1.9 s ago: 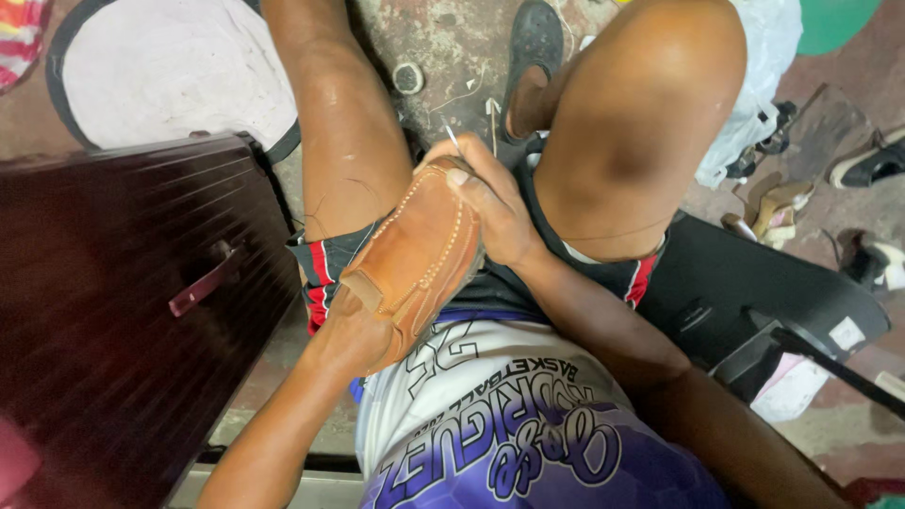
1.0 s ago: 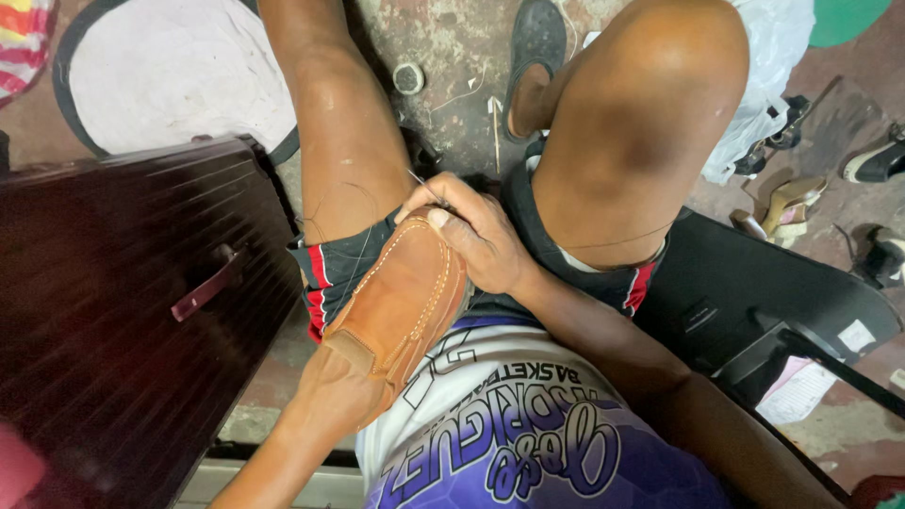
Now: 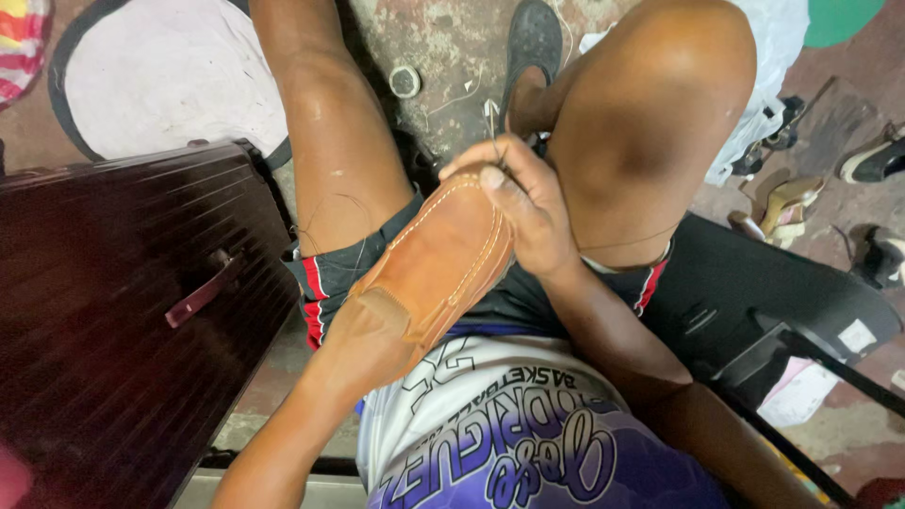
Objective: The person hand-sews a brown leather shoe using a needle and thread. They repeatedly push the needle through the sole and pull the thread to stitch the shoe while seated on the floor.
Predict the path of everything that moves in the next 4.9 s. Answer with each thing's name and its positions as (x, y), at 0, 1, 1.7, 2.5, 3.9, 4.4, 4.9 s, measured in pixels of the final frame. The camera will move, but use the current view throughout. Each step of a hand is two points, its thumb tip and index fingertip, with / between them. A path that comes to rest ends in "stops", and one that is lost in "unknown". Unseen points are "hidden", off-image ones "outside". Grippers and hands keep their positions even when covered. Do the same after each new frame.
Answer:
brown leather shoe: (440, 260) (465, 230) (422, 266) (411, 244) (416, 251) (462, 250) (469, 243)
metal stitching needle: (493, 146) hidden (504, 151) (469, 142) (461, 157) (494, 143) (497, 125)
left hand: (449, 306)/(468, 265) (371, 243)/(437, 205) (398, 312)/(438, 229) (399, 291)/(429, 214) (355, 261)/(381, 210) (333, 239)/(461, 210) (405, 349)/(419, 313)
right hand: (488, 172)/(458, 170) (549, 201)/(525, 164) (502, 198)/(487, 198) (488, 164)/(475, 165) (465, 201)/(455, 174) (537, 195)/(461, 165) (545, 138)/(472, 172)

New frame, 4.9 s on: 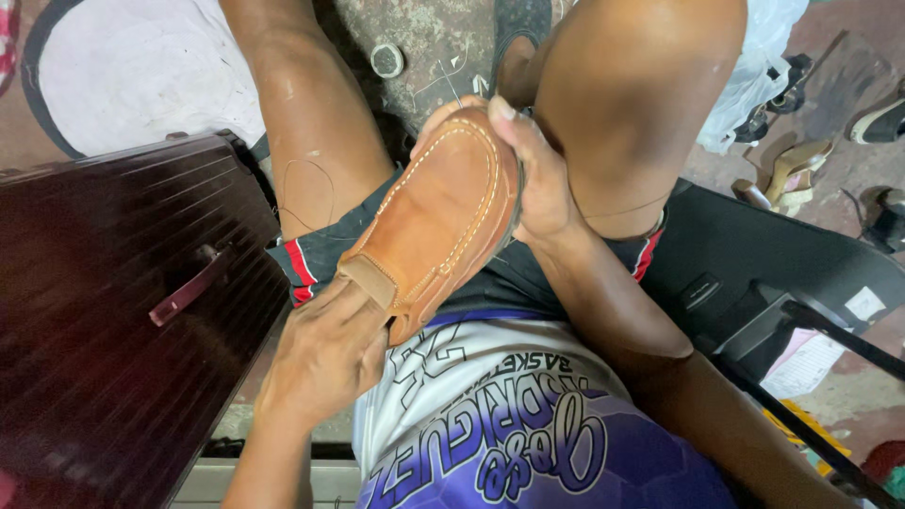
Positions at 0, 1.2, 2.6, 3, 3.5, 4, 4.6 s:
brown leather shoe: (438, 223) (404, 240) (408, 230) (386, 225) (396, 219) (384, 226) (404, 227)
left hand: (381, 337)/(393, 299) (437, 249)/(442, 204) (443, 221)/(452, 178) (423, 265)/(427, 222) (429, 217)/(437, 174) (415, 223)/(416, 183) (440, 231)/(447, 190)
right hand: (506, 104)/(435, 147) (406, 113)/(374, 150) (429, 99)/(388, 120) (404, 112)/(425, 142) (418, 98)/(446, 126) (392, 115)/(396, 130) (416, 102)/(382, 100)

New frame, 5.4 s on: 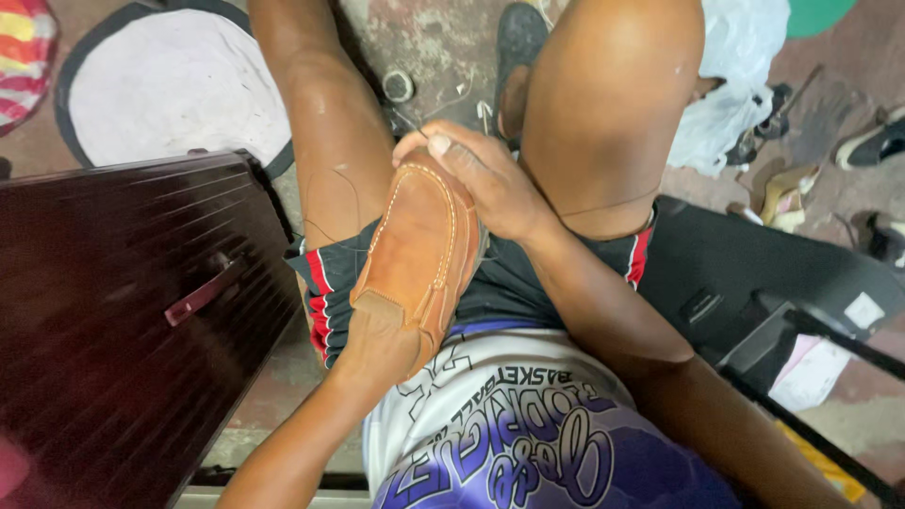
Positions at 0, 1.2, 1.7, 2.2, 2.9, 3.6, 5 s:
brown leather shoe: (421, 254) (421, 242) (408, 254) (417, 255) (419, 244) (422, 218) (413, 230)
metal stitching needle: (409, 123) (415, 106) (397, 125) (398, 117) (417, 113) (416, 85) (390, 96)
left hand: (444, 291)/(454, 252) (450, 250)/(465, 207) (435, 290)/(448, 245) (456, 245)/(471, 203) (452, 253)/(460, 213) (462, 222)/(471, 186) (461, 220)/(464, 190)
right hand: (440, 138)/(406, 160) (438, 136)/(406, 142) (424, 147)/(396, 159) (420, 134)/(391, 145) (436, 120)/(408, 141) (430, 106)/(400, 123) (409, 116)/(381, 128)

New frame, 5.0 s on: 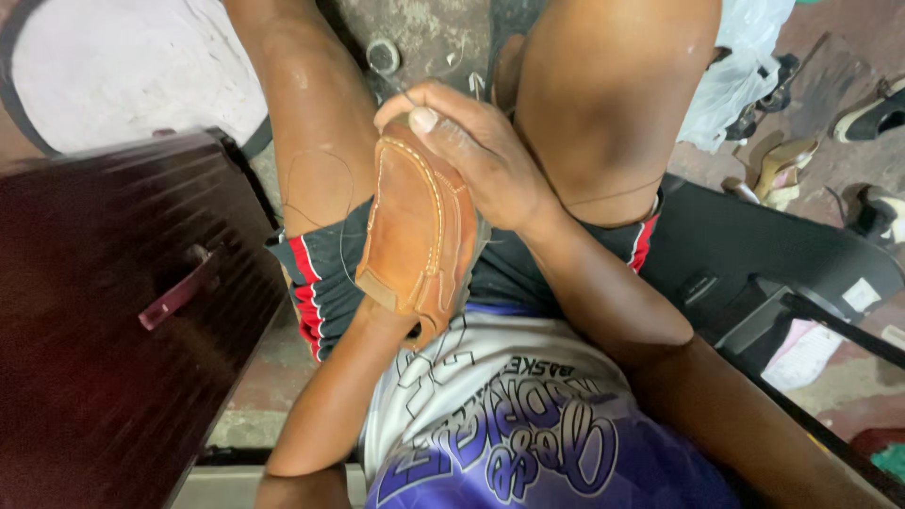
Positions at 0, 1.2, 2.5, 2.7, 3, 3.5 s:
brown leather shoe: (419, 233) (421, 217) (469, 213) (489, 245) (456, 251) (457, 249)
metal stitching needle: (402, 92) (428, 73) hidden hidden (463, 113) (431, 117)
left hand: (468, 218)/(472, 186) (446, 243)/(452, 220) (238, 311)/(240, 279) (320, 281)/(317, 242) (342, 257)/(341, 219) (387, 221)/(371, 131)
right hand: (424, 118)/(388, 126) (449, 109)/(410, 98) (485, 150)/(437, 166) (484, 132)/(430, 172) (469, 122)/(428, 146) (465, 122)/(426, 143)

